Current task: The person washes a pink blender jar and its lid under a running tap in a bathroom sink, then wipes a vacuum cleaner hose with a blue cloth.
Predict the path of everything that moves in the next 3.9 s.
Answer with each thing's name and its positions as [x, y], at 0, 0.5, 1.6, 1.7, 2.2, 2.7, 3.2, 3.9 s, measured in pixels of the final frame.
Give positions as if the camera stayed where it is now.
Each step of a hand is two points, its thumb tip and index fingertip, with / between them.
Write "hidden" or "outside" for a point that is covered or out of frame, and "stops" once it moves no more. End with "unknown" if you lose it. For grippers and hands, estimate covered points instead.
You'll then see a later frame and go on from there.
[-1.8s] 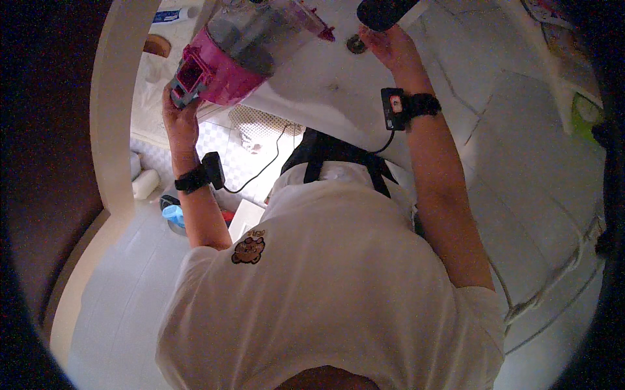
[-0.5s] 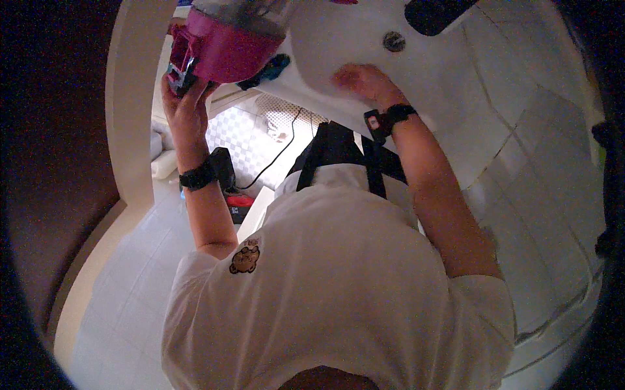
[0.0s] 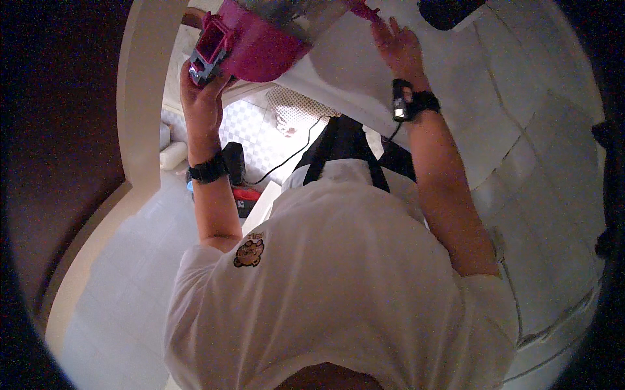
pink and clear jar: [262, 34] [245, 31] [261, 35] [266, 32] [260, 48] [263, 48] [257, 48] [310, 41]
round pink lid: [363, 10] hidden [357, 13] [360, 16] [350, 35] [343, 35] [341, 35] [407, 41]
left hand: [220, 76]/[203, 51] [215, 72]/[197, 53] [221, 82]/[202, 58] [223, 80]/[203, 57] [215, 98]/[196, 74] [215, 102]/[198, 78] [209, 105]/[189, 79] [255, 74]/[247, 47]
right hand: [388, 30]/[382, 27] [314, 88]/[320, 68] [431, 42]/[423, 32] [402, 26]/[395, 19] [434, 51]/[432, 47] [473, 71]/[484, 67] [400, 14]/[398, 13] [423, 40]/[417, 32]

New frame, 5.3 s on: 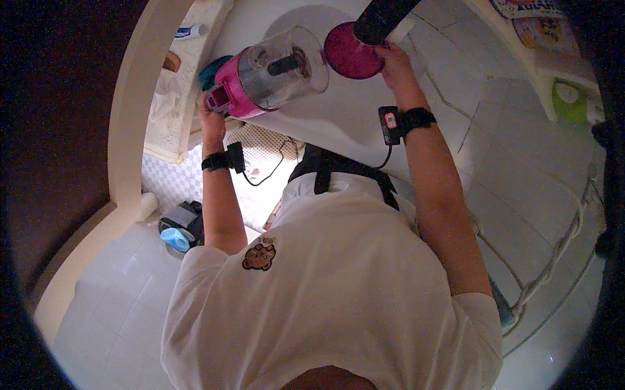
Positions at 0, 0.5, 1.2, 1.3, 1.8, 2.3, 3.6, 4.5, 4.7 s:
pink and clear jar: [264, 76] [266, 78] [267, 81] [267, 82] [267, 84] [258, 89] stops
round pink lid: [353, 51] [358, 55] [360, 64] [360, 66] [362, 70] [344, 66] stops
right hand: [374, 47]/[374, 36] [383, 49]/[378, 44] [386, 51]/[383, 47] [385, 53]/[380, 49] [388, 55]/[382, 51] [365, 48]/[361, 43] [394, 42]/[386, 41] [372, 52]/[370, 46] [367, 58]/[363, 50]

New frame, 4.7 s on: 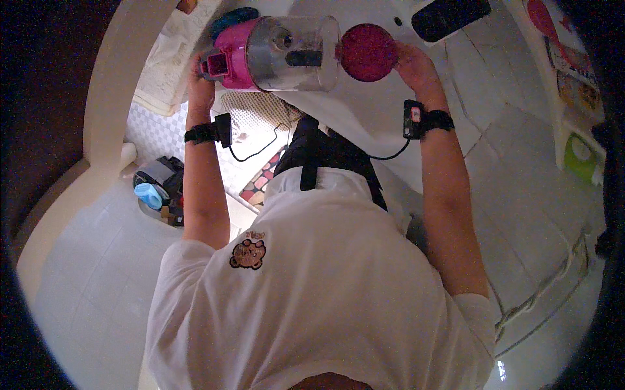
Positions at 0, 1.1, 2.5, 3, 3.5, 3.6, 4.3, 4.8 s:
pink and clear jar: [270, 56] [282, 52] [283, 33] [300, 34] [312, 51] [314, 51] [324, 62] [346, 65]
round pink lid: [367, 53] [378, 69] [380, 51] [372, 53] [389, 73] [388, 74] [386, 110] [423, 116]
left hand: [216, 64]/[211, 51] [226, 56]/[226, 41] [225, 44]/[225, 31] [240, 47]/[240, 32] [260, 57]/[264, 38] [261, 58]/[265, 40] [274, 61]/[282, 48] [298, 70]/[308, 55]
right hand: [390, 51]/[387, 42] [403, 78]/[406, 69] [405, 68]/[403, 56] [430, 64]/[435, 57] [412, 59]/[415, 52] [405, 57]/[410, 51] [379, 72]/[393, 68] [379, 73]/[393, 60]

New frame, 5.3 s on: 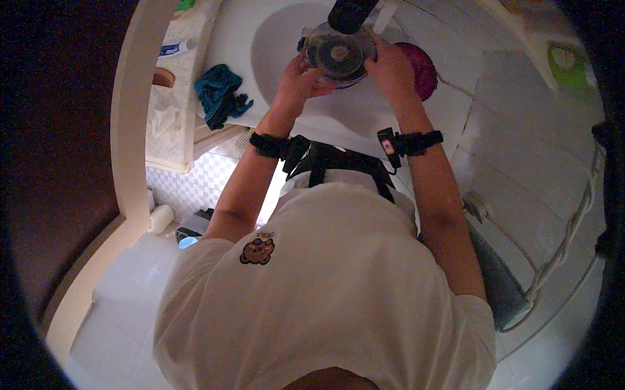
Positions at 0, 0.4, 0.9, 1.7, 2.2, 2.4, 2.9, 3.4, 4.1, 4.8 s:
pink and clear jar: [339, 54] [352, 63] [348, 49] [341, 45] [341, 49] [343, 49] [341, 71] [347, 54] [285, 67] [272, 53]
round pink lid: [418, 71] [425, 85] [422, 70] [417, 53] [404, 69] [401, 60] [395, 99] [404, 88] [352, 100] [294, 87]
left hand: [323, 68]/[316, 53] [332, 77]/[324, 59] [328, 53]/[324, 39] [314, 26]/[314, 26] [324, 52]/[322, 42] [325, 52]/[318, 41] [325, 81]/[312, 62] [327, 67]/[322, 59] [241, 61]/[245, 60] [261, 39]/[247, 32]
right hand: [371, 61]/[376, 41] [380, 71]/[387, 54] [382, 43]/[387, 39] [381, 34]/[380, 28] [390, 40]/[383, 33] [391, 26]/[394, 22] [397, 31]/[396, 24] [336, 88]/[339, 81] [353, 46]/[344, 48] [359, 58]/[353, 56]

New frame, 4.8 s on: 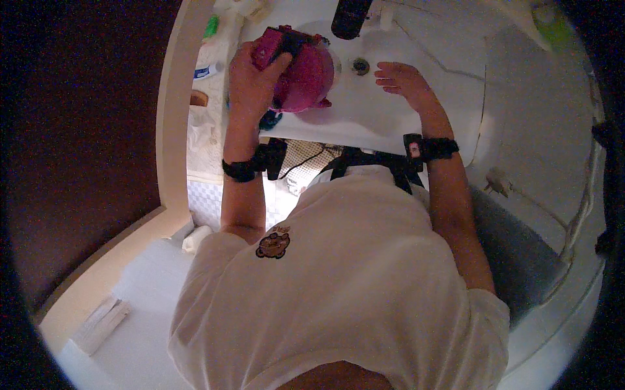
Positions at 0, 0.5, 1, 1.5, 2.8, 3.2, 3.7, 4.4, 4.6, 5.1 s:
pink and clear jar: [298, 70] [282, 67] [262, 60] [258, 62] [286, 47] [293, 46] [296, 48] [369, 53] [387, 64] [427, 74]
round pink lid: [323, 102] [323, 102] [318, 84] [315, 85] [372, 85] [372, 88] [375, 82] [404, 102] [421, 110] [398, 132]
left hand: [285, 57]/[270, 51] [250, 37]/[234, 40] [189, 43]/[192, 55] [176, 48]/[187, 55] [262, 58]/[245, 40] [241, 42]/[253, 37] [258, 59]/[260, 50] [346, 66]/[344, 51] [359, 84]/[348, 63] [401, 80]/[380, 55]
right hand: [384, 68]/[378, 66] [409, 77]/[402, 75] [407, 71]/[400, 70] [395, 78]/[391, 70] [386, 76]/[383, 74] [390, 78]/[387, 76] [394, 77]/[391, 76] [407, 111]/[404, 103] [416, 112]/[412, 107] [394, 125]/[390, 121]

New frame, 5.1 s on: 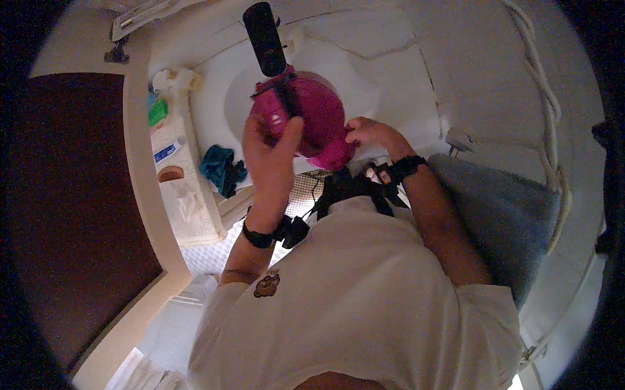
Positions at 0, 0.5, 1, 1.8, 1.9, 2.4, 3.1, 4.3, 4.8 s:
pink and clear jar: [303, 110] [391, 100] [416, 54] [416, 41] stops
round pink lid: [335, 154] [279, 136] [376, 115] [360, 102] stops
blue cloth: [223, 170] [223, 170] [223, 170] [223, 170] [223, 170] [233, 160] [298, 102] [286, 99] [300, 98]
left hand: [297, 121]/[279, 106] [421, 116]/[403, 93] [423, 34]/[414, 18] [392, 50]/[402, 32] [371, 62]/[377, 48] [248, 167]/[235, 156] [291, 103]/[291, 96] [276, 97]/[287, 92] [315, 92]/[315, 81]
right hand: [349, 142]/[346, 139] [361, 145]/[354, 142] [391, 105]/[390, 104] [398, 99]/[400, 105] [391, 106]/[396, 113] [352, 63]/[349, 69] [314, 49]/[310, 51] [305, 94]/[296, 84] [313, 76]/[311, 80]

